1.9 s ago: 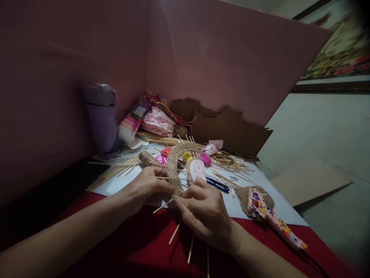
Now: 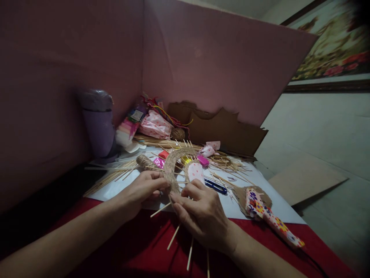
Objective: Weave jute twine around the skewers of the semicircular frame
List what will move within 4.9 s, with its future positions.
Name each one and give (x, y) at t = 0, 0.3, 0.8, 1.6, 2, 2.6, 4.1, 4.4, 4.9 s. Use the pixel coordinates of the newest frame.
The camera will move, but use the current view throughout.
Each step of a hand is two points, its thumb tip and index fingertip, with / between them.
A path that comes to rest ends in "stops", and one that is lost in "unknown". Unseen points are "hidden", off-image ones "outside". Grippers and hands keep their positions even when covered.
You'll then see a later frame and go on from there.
right hand: (177, 205)/(171, 199) (181, 203)/(173, 199) (182, 207)/(179, 214) (180, 208)/(172, 208) (181, 208)/(173, 209) (181, 208)/(172, 207) (181, 208)/(173, 210) (181, 207)/(174, 212) (182, 203)/(173, 199)

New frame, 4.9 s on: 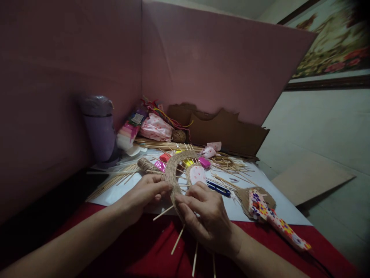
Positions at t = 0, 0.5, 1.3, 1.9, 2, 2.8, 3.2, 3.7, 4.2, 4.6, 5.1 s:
semicircular skewer frame woven with jute: (182, 183) (182, 182) (185, 181) (185, 184) (185, 184) (196, 173) (196, 174) stops
left hand: (177, 185)/(167, 193) (179, 186)/(174, 190) (182, 190)/(180, 186) unknown
right hand: (184, 207)/(174, 202) (189, 197)/(185, 208) (191, 198)/(187, 211) (232, 160)/(212, 166) (229, 158)/(214, 164) (213, 165)/(206, 166) (212, 164)/(206, 168) (208, 165)/(200, 169) stops

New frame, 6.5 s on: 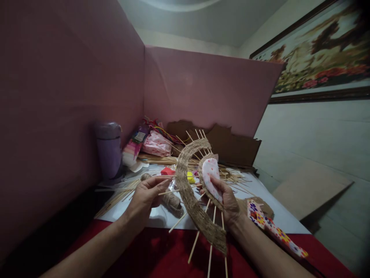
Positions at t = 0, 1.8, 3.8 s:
left hand: (172, 181)/(173, 181) (183, 195)/(178, 203) unknown

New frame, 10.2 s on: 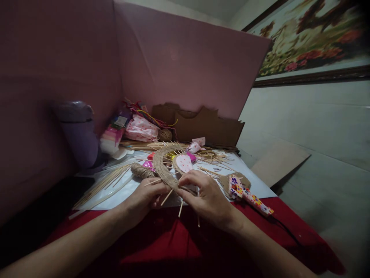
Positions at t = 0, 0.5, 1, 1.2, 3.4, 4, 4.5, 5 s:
floral-patterned hot glue gun: (244, 193) (244, 193) (244, 193) (244, 193) (246, 192) (271, 181) (219, 196) (204, 189)
left hand: (172, 191)/(173, 191) (174, 191)/(163, 198) (172, 191)/(161, 200) (173, 192)/(163, 202) (176, 189)/(171, 199) (176, 188)/(165, 200) stops
right hand: (179, 190)/(179, 190) (178, 192)/(180, 197) (179, 192)/(180, 193) (179, 191)/(180, 194) (246, 192)/(245, 192) (266, 181)/(257, 188) (213, 205)/(221, 233) (194, 198)/(208, 216)

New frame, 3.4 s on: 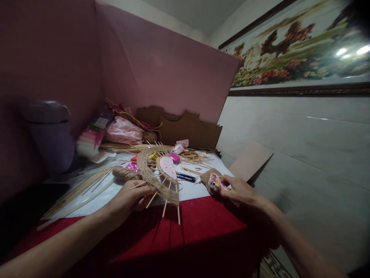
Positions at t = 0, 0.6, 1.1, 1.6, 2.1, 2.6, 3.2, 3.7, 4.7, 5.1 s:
floral-patterned hot glue gun: (222, 187) (238, 176) (193, 190) (179, 186) stops
right hand: (221, 187)/(221, 187) (235, 176)/(229, 182) (190, 198)/(197, 222) (174, 194)/(186, 208) (174, 195)/(184, 209) (174, 195)/(185, 209) (174, 198)/(186, 208) (174, 194)/(186, 209) (175, 198)/(185, 211) (175, 195)/(188, 207)

